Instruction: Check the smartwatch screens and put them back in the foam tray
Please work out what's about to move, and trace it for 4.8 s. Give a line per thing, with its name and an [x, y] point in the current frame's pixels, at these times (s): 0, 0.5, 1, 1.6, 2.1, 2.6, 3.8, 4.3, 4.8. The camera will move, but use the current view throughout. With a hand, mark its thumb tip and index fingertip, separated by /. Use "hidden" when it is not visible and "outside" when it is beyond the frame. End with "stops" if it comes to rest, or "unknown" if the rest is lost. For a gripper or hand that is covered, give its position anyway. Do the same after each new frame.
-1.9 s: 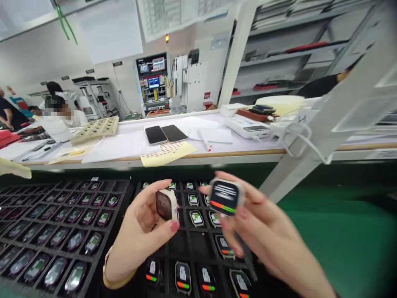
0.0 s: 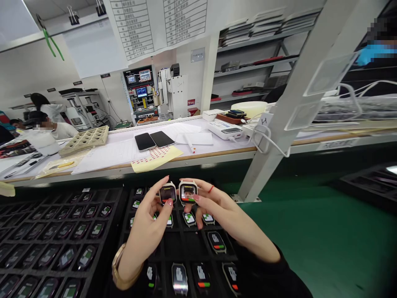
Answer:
silver smartwatch: [167, 194] [167, 194] [167, 194] [167, 194] [148, 177] [157, 163] [105, 197] [40, 205] [20, 207]
silver smartwatch: [189, 192] [188, 192] [189, 192] [190, 192] [192, 191] [200, 189] [187, 204] [184, 213] [186, 216]
left hand: [172, 199]/[167, 178] [172, 199]/[166, 178] [174, 199]/[167, 178] [167, 194]/[166, 178] [161, 184]/[147, 160] [171, 169]/[155, 143] [121, 200]/[103, 180] [62, 207]/[36, 189] [46, 207]/[17, 187]
right hand: [190, 192]/[180, 181] [186, 199]/[179, 180] [188, 192]/[180, 182] [188, 196]/[181, 180] [193, 194]/[183, 181] [203, 190]/[189, 178] [189, 207]/[180, 193] [184, 227]/[178, 203] [188, 230]/[180, 207]

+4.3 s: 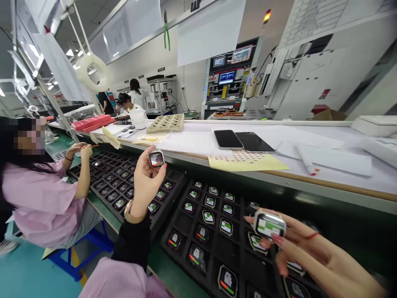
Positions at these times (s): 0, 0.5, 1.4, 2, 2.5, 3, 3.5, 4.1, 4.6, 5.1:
silver smartwatch: [156, 158] [149, 155] [199, 144] [197, 145] [196, 148] [194, 151] [209, 174] [252, 207] [246, 212] [247, 217]
silver smartwatch: [270, 226] [268, 231] [274, 234] [277, 232] [274, 231] [271, 229] [259, 256] [267, 268] stops
left hand: [168, 165]/[154, 148] [162, 161]/[147, 142] [211, 153]/[200, 128] [213, 154]/[196, 129] [212, 160]/[195, 130] [209, 162]/[192, 134] [222, 187]/[210, 160] [261, 228]/[248, 189] [250, 226]/[244, 195] [253, 238]/[246, 205]
right hand: [269, 238]/[259, 213] [268, 244]/[258, 218] [276, 239]/[261, 218] [284, 235]/[262, 215] [276, 239]/[259, 213] [278, 232]/[258, 213] [260, 267]/[254, 241] [271, 229]/[269, 221] [257, 228]/[256, 224] [266, 228]/[259, 229]

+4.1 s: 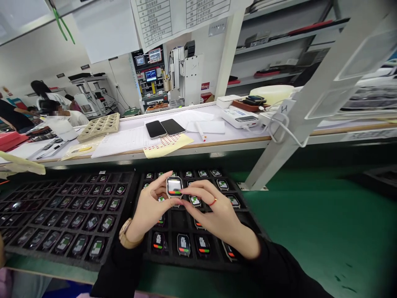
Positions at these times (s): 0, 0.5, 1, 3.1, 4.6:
silver smartwatch: [174, 186] [173, 192] [175, 196] [119, 161] [186, 181]
clear screen protector film: hidden hidden [175, 196] [221, 166] [186, 179]
left hand: [183, 199]/[172, 172] [177, 202]/[172, 178] [182, 210]/[174, 185] [133, 163]/[116, 150] [192, 190]/[183, 170]
right hand: [187, 197]/[182, 193] [181, 201]/[178, 199] [184, 199]/[181, 202] [226, 177]/[223, 174] [192, 179]/[193, 183]

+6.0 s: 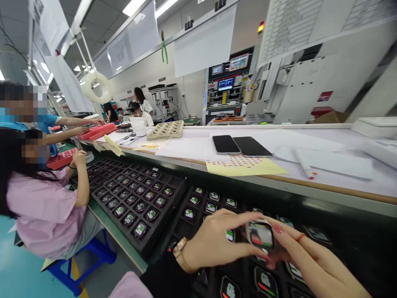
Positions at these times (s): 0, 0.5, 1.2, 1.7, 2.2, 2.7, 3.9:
silver smartwatch: [261, 235] [261, 232] [255, 227] [253, 226] [233, 190] [195, 165] [189, 161]
left hand: [275, 262]/[266, 215] [264, 251]/[262, 214] [257, 246]/[257, 212] [255, 246]/[255, 211] [236, 202]/[230, 175] [200, 174]/[191, 154] [196, 170]/[185, 148]
right hand: [269, 225]/[252, 220] [264, 220]/[247, 218] [254, 218]/[241, 214] [261, 223]/[243, 211] [272, 221]/[259, 200] [286, 222]/[264, 208] [289, 230]/[264, 222]

